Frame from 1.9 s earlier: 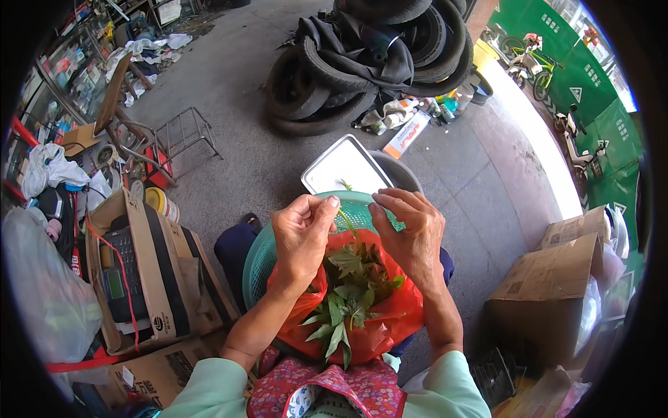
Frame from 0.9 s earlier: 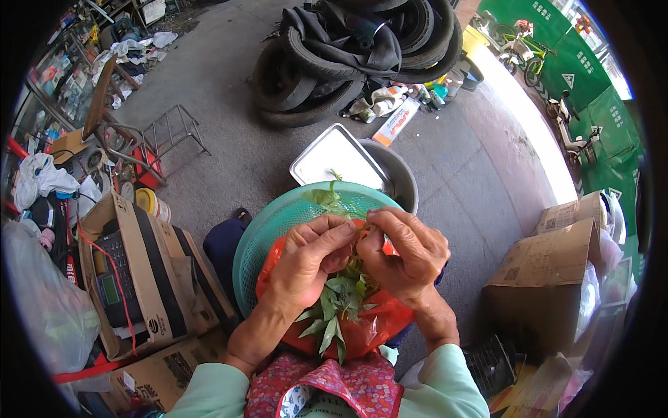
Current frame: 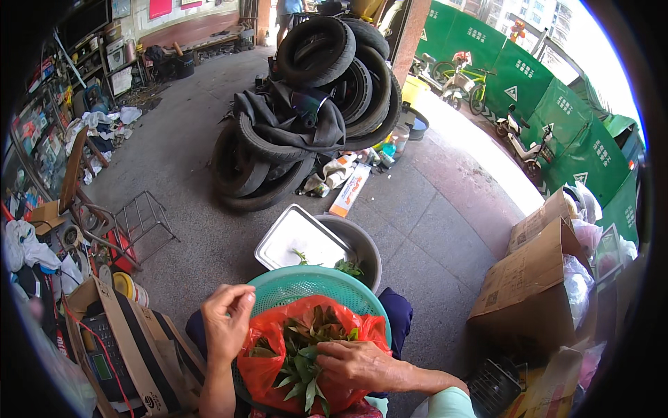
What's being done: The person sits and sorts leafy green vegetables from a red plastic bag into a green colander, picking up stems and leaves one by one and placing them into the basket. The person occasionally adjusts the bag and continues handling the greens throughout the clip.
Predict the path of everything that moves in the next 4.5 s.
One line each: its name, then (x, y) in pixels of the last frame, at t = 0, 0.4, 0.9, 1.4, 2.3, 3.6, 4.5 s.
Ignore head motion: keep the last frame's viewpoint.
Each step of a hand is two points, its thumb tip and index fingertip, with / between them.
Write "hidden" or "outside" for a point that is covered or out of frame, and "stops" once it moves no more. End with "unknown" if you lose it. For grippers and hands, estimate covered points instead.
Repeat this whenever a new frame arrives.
long sprig with broad leaves: hidden hidden hidden hidden (344, 351) (401, 353) (248, 388)
left hand: (251, 295)/(252, 291) (322, 366)/(320, 343) (305, 368)/(316, 332) (289, 344)/(291, 323) (317, 388)/(314, 360) (328, 348)/(328, 331) (194, 377)/(195, 361)
right hand: (331, 375)/(325, 362) (364, 374)/(368, 357) (350, 375)/(343, 356) (357, 341)/(346, 325) (358, 336)/(347, 334) (427, 322)/(405, 320) (329, 374)/(318, 349)

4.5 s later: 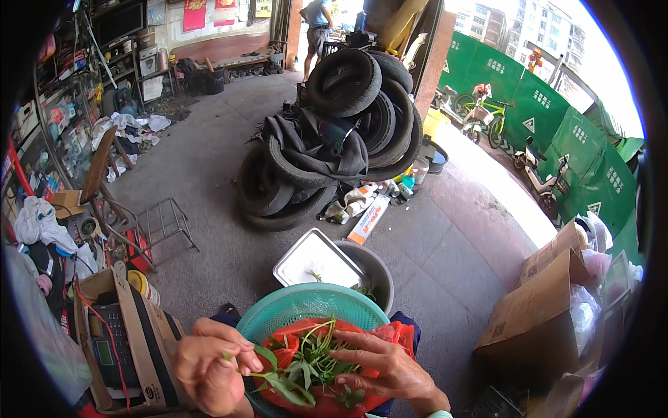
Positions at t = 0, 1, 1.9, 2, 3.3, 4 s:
red plastic bag of greens: (332, 366) (345, 354) stops
long sprig with broad leaves: (271, 376) (324, 318) (281, 337) (243, 336) (374, 354) (332, 307)
left hand: (222, 361)/(225, 347) (343, 376)/(362, 372) (203, 331)/(199, 306) (169, 314)/(166, 290) (358, 357)/(372, 338) (272, 259)/(280, 238)
right hand: (340, 380)/(333, 356) (358, 375)/(359, 378) (402, 349)/(401, 353) (421, 343)/(418, 347) (385, 360)/(384, 355) (423, 321)/(419, 323)

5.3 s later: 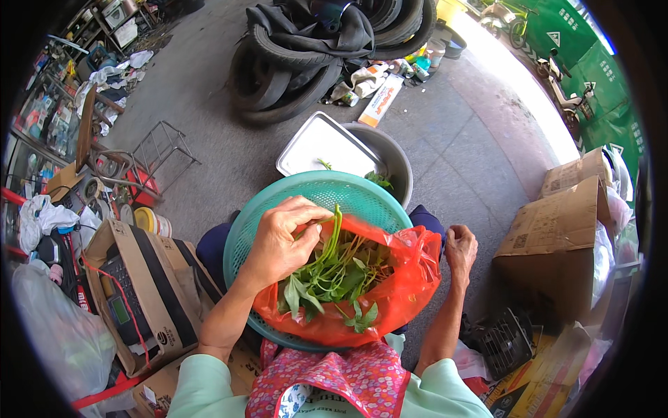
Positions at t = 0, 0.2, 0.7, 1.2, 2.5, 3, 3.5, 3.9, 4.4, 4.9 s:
sprig with narrow leaves: (303, 280) (309, 276) (369, 296) (325, 238) (391, 283) (366, 275) (332, 125) hidden hidden hidden
left hand: (319, 225)/(328, 213) (332, 240)/(339, 229) (348, 303)/(369, 290) (359, 330)/(372, 319) (369, 287)/(390, 262) (350, 269)/(352, 250) (311, 77)/(303, 59) (341, 213)/(340, 199) (345, 238)/(343, 204) (325, 205)/(331, 196)
right hand: (453, 230)/(452, 229) (452, 222)/(449, 219) (379, 295)/(376, 291) (374, 308)/(378, 310) (396, 283)/(398, 281) (412, 261)/(410, 261) (456, 239)/(453, 245) (434, 249)/(434, 251) (448, 241)/(452, 233) (399, 258)/(401, 251)

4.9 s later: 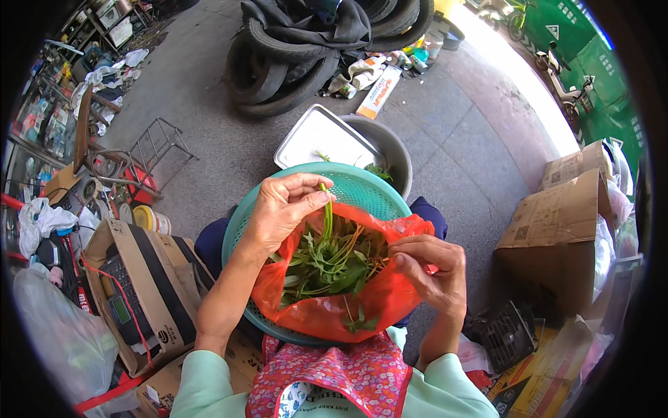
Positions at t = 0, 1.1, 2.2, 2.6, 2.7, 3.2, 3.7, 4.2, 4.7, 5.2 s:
thick branching leafy stem: (328, 230) (317, 328) (242, 280) (268, 299) (280, 297) (303, 268) (277, 249) (283, 242) (283, 235) (256, 232)
left hand: (325, 197)/(330, 188) (359, 263)/(367, 243) (279, 205)/(277, 199) (314, 221)/(312, 203) (313, 220)/(314, 207) (330, 241)/(320, 229) (320, 229)/(311, 218) (320, 222)/(314, 220) (305, 216)/(298, 216) (320, 246)/(319, 241)
right hand: (401, 251)/(402, 244) (365, 272)/(367, 249) (463, 220)/(453, 201) (331, 260)/(326, 250) (331, 257)/(325, 251) (342, 278)/(333, 268) (352, 254)/(346, 242) (394, 215)/(383, 209) (368, 243)/(370, 219) (358, 232)/(349, 218)

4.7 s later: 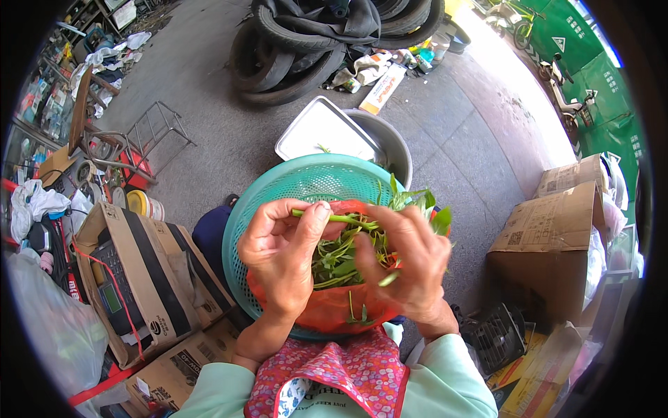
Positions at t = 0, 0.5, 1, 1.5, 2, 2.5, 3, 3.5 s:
thick branching leafy stem: (376, 222) (361, 215) (354, 128) hidden hidden hidden hidden hidden
small bunch of leafy stems: hidden hidden hidden hidden (351, 237) (348, 257) (332, 262) (323, 253)
left hand: (317, 207)/(310, 206) (331, 238)/(330, 234) (210, 166)/(208, 163) (312, 204)/(311, 201) (356, 246)/(354, 230) (351, 238)/(345, 231) (357, 253)/(365, 241) (316, 210)/(326, 208)
right hand: (379, 238)/(384, 213) (372, 226)/(364, 211) (366, 115)/(362, 108) (374, 220)/(376, 216) (389, 233)/(390, 223) (375, 231)/(372, 236) (360, 249)/(361, 251) (355, 265)/(351, 234)

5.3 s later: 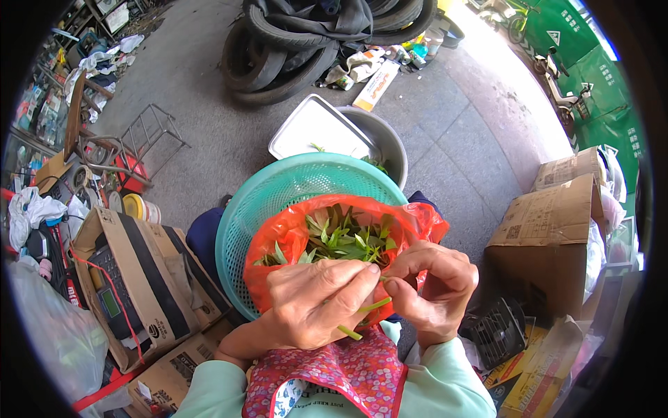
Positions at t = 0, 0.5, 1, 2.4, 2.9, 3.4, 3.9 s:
small bunch of leafy stems: (339, 293) (343, 287) (319, 215) (346, 273) (337, 249) (339, 264) (330, 267)
left hand: (364, 290)/(375, 268) (359, 282)/(370, 262) (296, 169)/(298, 155) (369, 270)/(381, 238) (353, 283)/(385, 258) (364, 290)/(384, 276) (358, 285)/(385, 260)
right hand: (387, 283)/(393, 273) (375, 289)/(388, 265) (438, 244)/(441, 242) (386, 261)/(390, 256) (391, 267)/(389, 265) (388, 275)/(390, 277) (398, 269)/(399, 271)

